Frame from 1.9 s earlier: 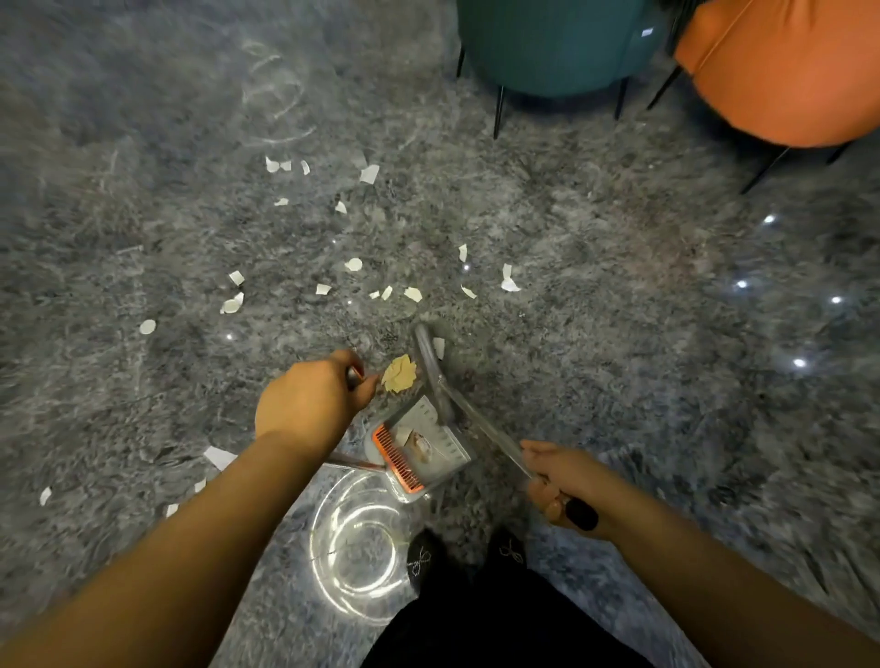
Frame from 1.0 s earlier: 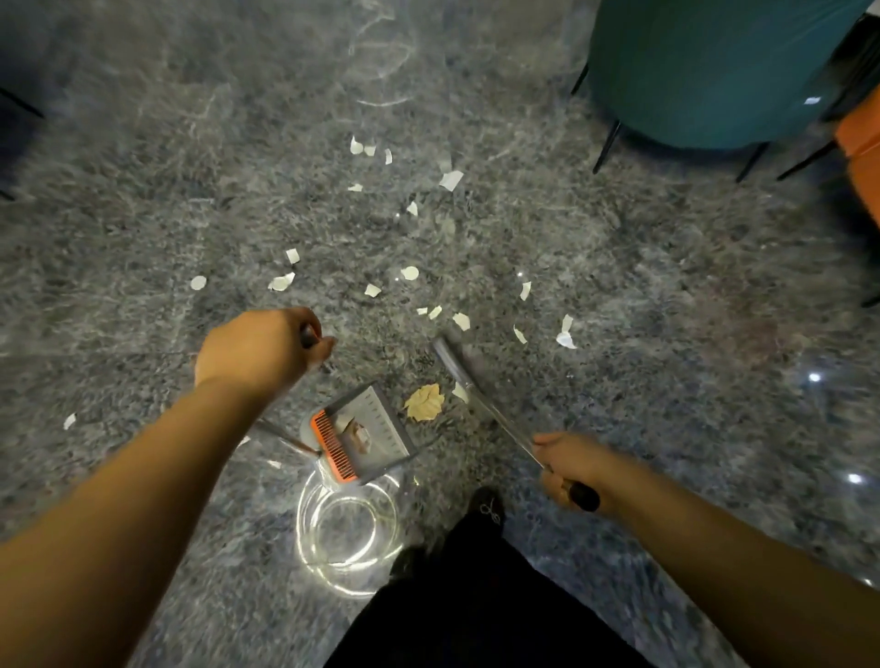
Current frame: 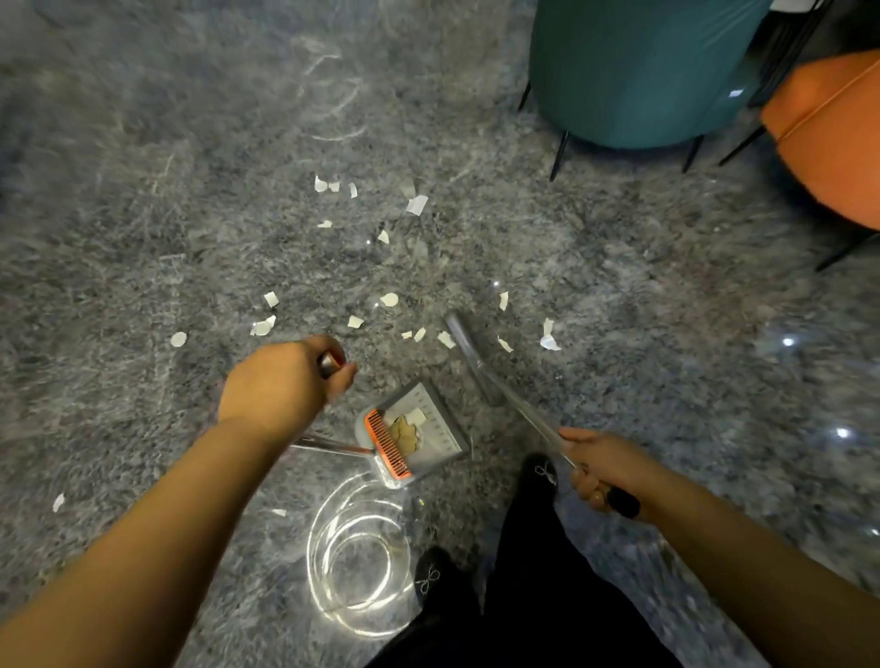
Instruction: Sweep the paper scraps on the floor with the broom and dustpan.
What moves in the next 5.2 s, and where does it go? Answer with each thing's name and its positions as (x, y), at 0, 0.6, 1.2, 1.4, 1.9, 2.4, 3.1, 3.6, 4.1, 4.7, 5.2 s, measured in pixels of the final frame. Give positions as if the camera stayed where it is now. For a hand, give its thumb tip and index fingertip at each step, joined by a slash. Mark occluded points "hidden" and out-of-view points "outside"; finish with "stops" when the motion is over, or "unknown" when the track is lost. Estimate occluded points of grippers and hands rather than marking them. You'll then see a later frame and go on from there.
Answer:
grey broom with metal handle: (498, 383) (632, 282) (577, 304) (545, 318) (523, 294) (498, 221) (437, 272) (405, 307) (389, 236) (362, 248) (377, 293)
grey dustpan with orange comb: (410, 434) (527, 311) (532, 291) (518, 300) (472, 310) (397, 291) (384, 279) (367, 329) (326, 315) (311, 288) (330, 330)
large yellowish paper scrap: (403, 435) (462, 382) (463, 380) (460, 380) hidden hidden hidden hidden hidden hidden hidden
left hand: (356, 366)/(336, 367) (517, 245)/(500, 249) (519, 218)/(496, 225) (502, 227)/(481, 231) (416, 249)/(398, 255) (341, 230)/(326, 239) (346, 204)/(331, 217) (280, 286)/(265, 303) (250, 274)/(237, 291) (247, 260)/(234, 276) (246, 317)/(232, 331)
right hand: (566, 444)/(558, 432) (682, 316)/(668, 317) (630, 336)/(610, 343) (607, 345)/(587, 351) (593, 321)/(579, 320) (552, 229)/(542, 239) (498, 274)/(497, 289) (481, 301)/(474, 308) (446, 237)/(442, 236) (421, 246)/(412, 245) (442, 284)/(434, 284)

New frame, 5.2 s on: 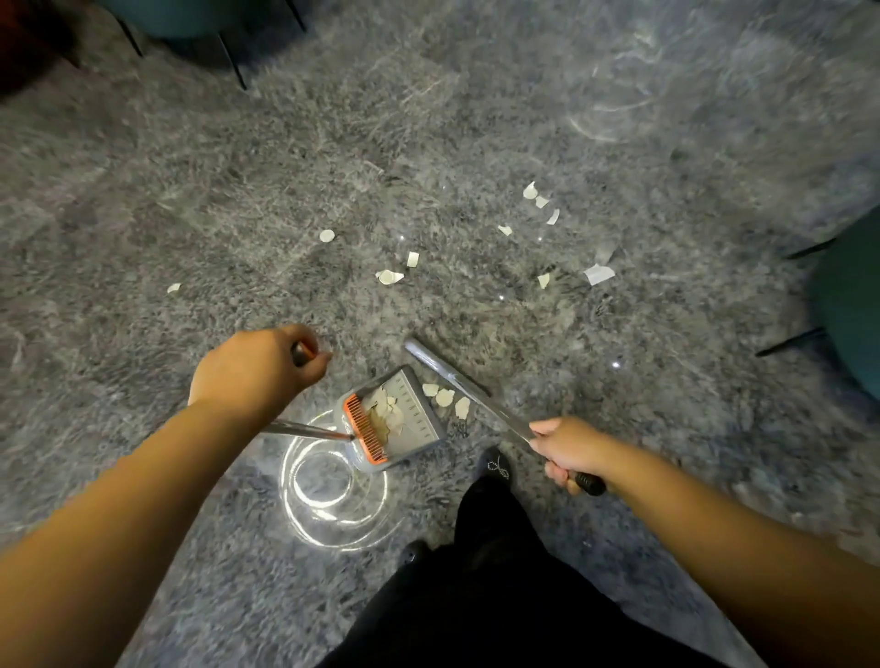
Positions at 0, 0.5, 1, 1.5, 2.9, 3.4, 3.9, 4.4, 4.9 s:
grey broom with metal handle: (470, 390) (450, 427) (408, 432) (411, 434) (216, 369) (122, 360) (21, 439) outside outside
grey dustpan with orange comb: (389, 419) (354, 470) (348, 472) (347, 473) (66, 468) outside outside outside outside
left hand: (330, 353)/(310, 355) (326, 384)/(307, 385) (305, 406)/(284, 405) (344, 398)/(325, 402) outside outside outside outside outside
right hand: (534, 443)/(530, 425) (500, 476)/(501, 461) (482, 465)/(476, 450) (476, 460)/(470, 445) (282, 380)/(289, 370) (163, 377)/(180, 373) (82, 418)/(105, 409) (46, 380)/(67, 371) (34, 242)/(53, 241)

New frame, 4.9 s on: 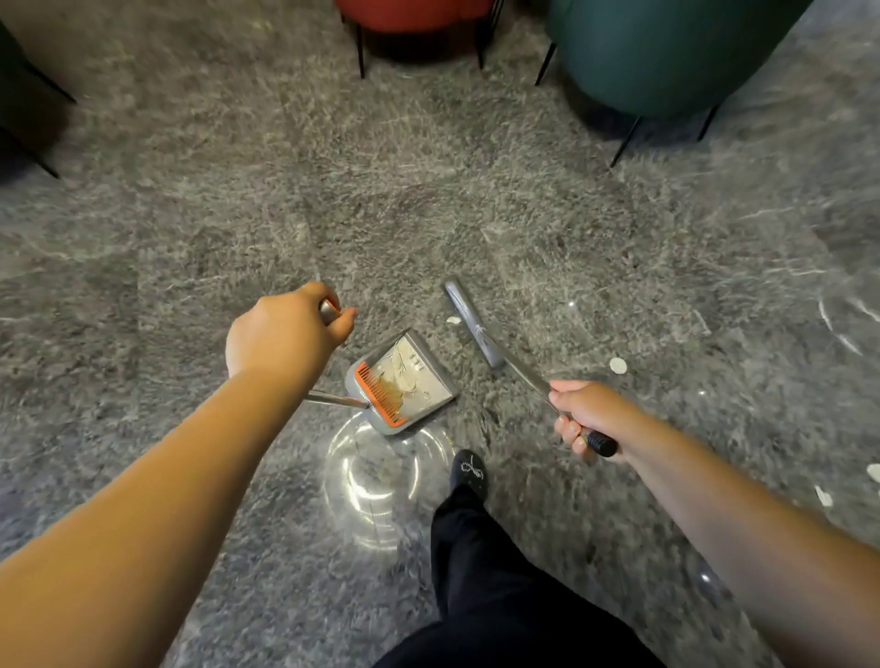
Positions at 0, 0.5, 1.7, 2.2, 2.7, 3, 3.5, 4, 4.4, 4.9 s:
grey broom with metal handle: (495, 346) (489, 272) (653, 291) (789, 322) (724, 276) (731, 274) (866, 370) outside (836, 398) (876, 399)
grey dustpan with orange comb: (400, 383) (409, 265) (590, 242) (707, 247) (710, 229) (713, 220) (820, 270) (877, 329) outside (878, 329)
round paper scrap: (619, 365) (619, 365) (619, 365) (619, 365) (712, 252) hidden hidden hidden hidden hidden
left hand: (353, 305)/(330, 312) (399, 174)/(379, 177) (603, 155)/(588, 148) (776, 185)/(758, 179) (809, 172)/(790, 162) (805, 156)/(786, 150) outside outside outside outside
right hand: (553, 396)/(546, 382) (525, 300)/(524, 299) (677, 367)/(662, 366) (799, 387)/(777, 389) (738, 336)/(730, 328) (749, 339)/(738, 339) (831, 418)/(815, 419) (867, 488)/(840, 485) (843, 455)/(812, 451) (847, 457)/(823, 450)

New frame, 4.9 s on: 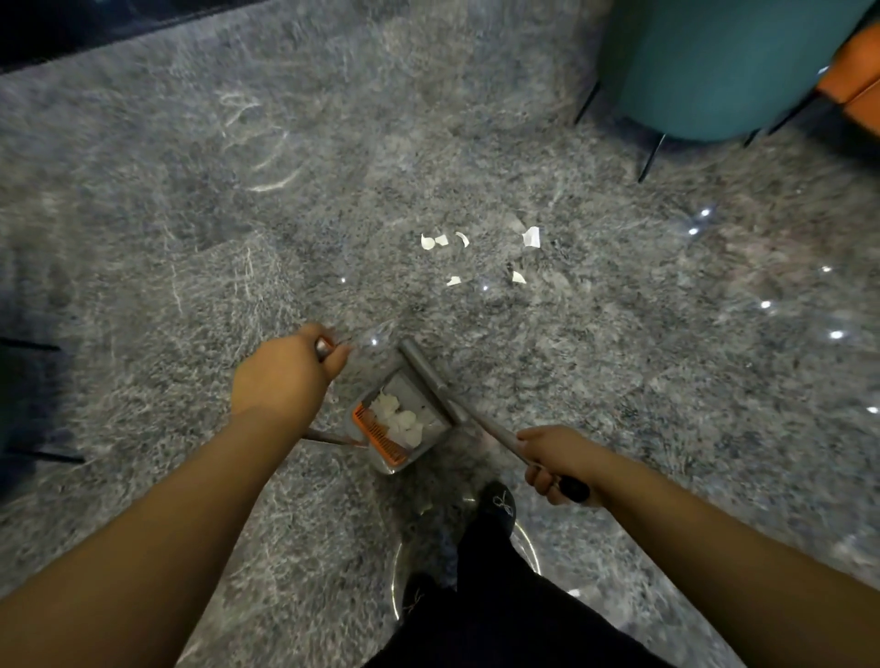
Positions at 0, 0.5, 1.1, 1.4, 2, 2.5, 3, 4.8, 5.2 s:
grey broom with metal handle: (457, 399) (522, 289) (564, 174) (564, 135) (572, 106) (518, 113) (503, 99) (538, 156) (480, 178)
grey dustpan with orange comb: (400, 420) (464, 291) (465, 186) (457, 154) (466, 116) (468, 116) (472, 123) (424, 171) (413, 177)
white rectangular paper scrap: (531, 237) (531, 237) (531, 237) (531, 237) (531, 237) (478, 214) (457, 244) stops
left hand: (346, 341)/(326, 350) (409, 219)/(389, 228) (427, 122)/(410, 132) (433, 84)/(416, 92) (440, 64)/(424, 66) (435, 64)/(418, 70) (412, 82)/(398, 88) (373, 100)/(361, 108) (364, 108)/(351, 118)
right hand: (527, 451)/(512, 449) (588, 335)/(577, 337) (614, 204)/(609, 216) (603, 170)/(591, 168) (600, 127)/(596, 124) (553, 127)/(547, 128) (540, 111)/(528, 121) (558, 191)/(555, 197) (501, 212)/(498, 226)

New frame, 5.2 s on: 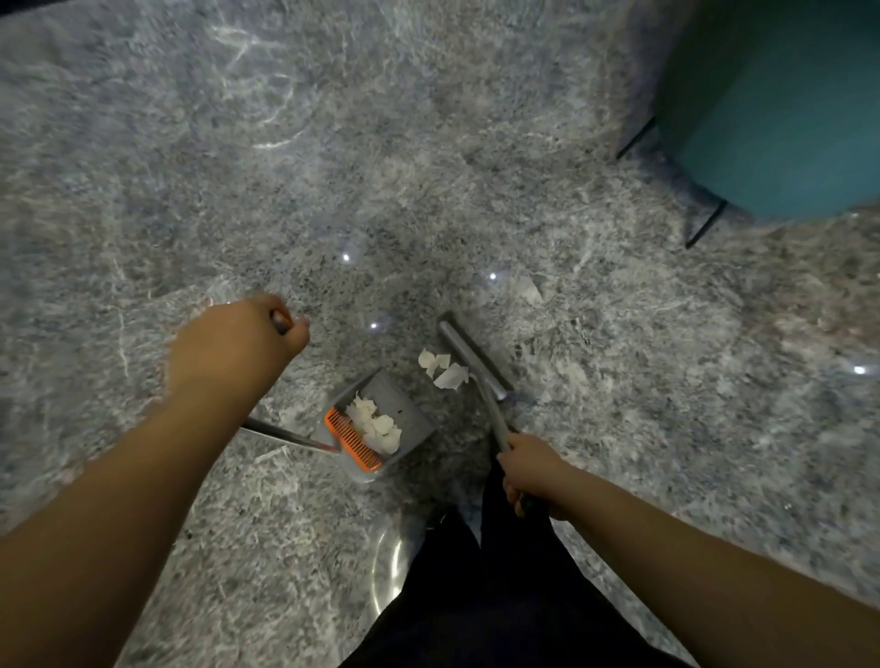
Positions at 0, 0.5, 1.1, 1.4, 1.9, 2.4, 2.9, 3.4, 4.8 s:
grey broom with metal handle: (481, 381) (380, 447) (377, 422) (362, 388) (337, 381) outside outside outside hidden
grey dustpan with orange comb: (374, 426) (344, 446) (328, 457) (313, 425) (301, 452) outside outside outside hidden
left hand: (302, 313)/(280, 327) (291, 340)/(269, 353) (245, 385)/(223, 402) (195, 394)/(175, 414) (174, 508)/(166, 536) outside outside unknown
right hand: (506, 461)/(500, 462) (442, 498)/(419, 491) (465, 464)/(446, 463) (464, 418)/(439, 426) (434, 362)/(412, 354) (369, 632)/(345, 624) outside outside unknown

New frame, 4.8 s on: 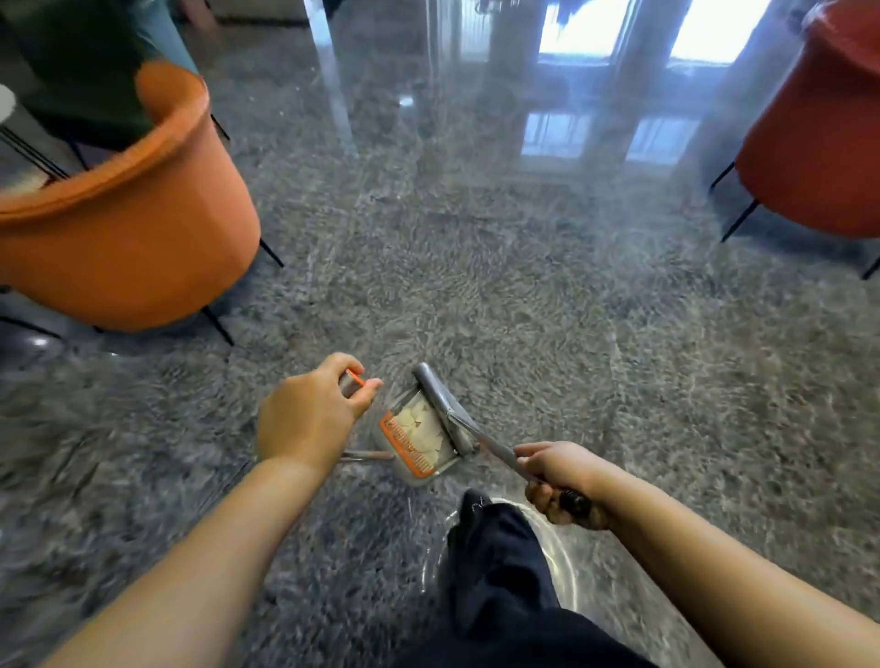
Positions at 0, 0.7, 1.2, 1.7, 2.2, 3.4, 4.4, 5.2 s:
grey broom with metal handle: (470, 427) (379, 202) (353, 122) (352, 42) (324, 4) outside outside outside
grey dustpan with orange comb: (422, 434) (343, 188) (322, 101) (328, 26) outside outside outside outside
left hand: (377, 376)/(356, 378) (309, 157)/(295, 159) (299, 76)/(288, 78) (300, 5)/(290, 9) outside outside outside outside
right hand: (526, 466)/(506, 458) (419, 217)/(406, 209) (384, 133)/(372, 129) (379, 50)/(369, 46) (348, 11)/(339, 9) outside outside outside

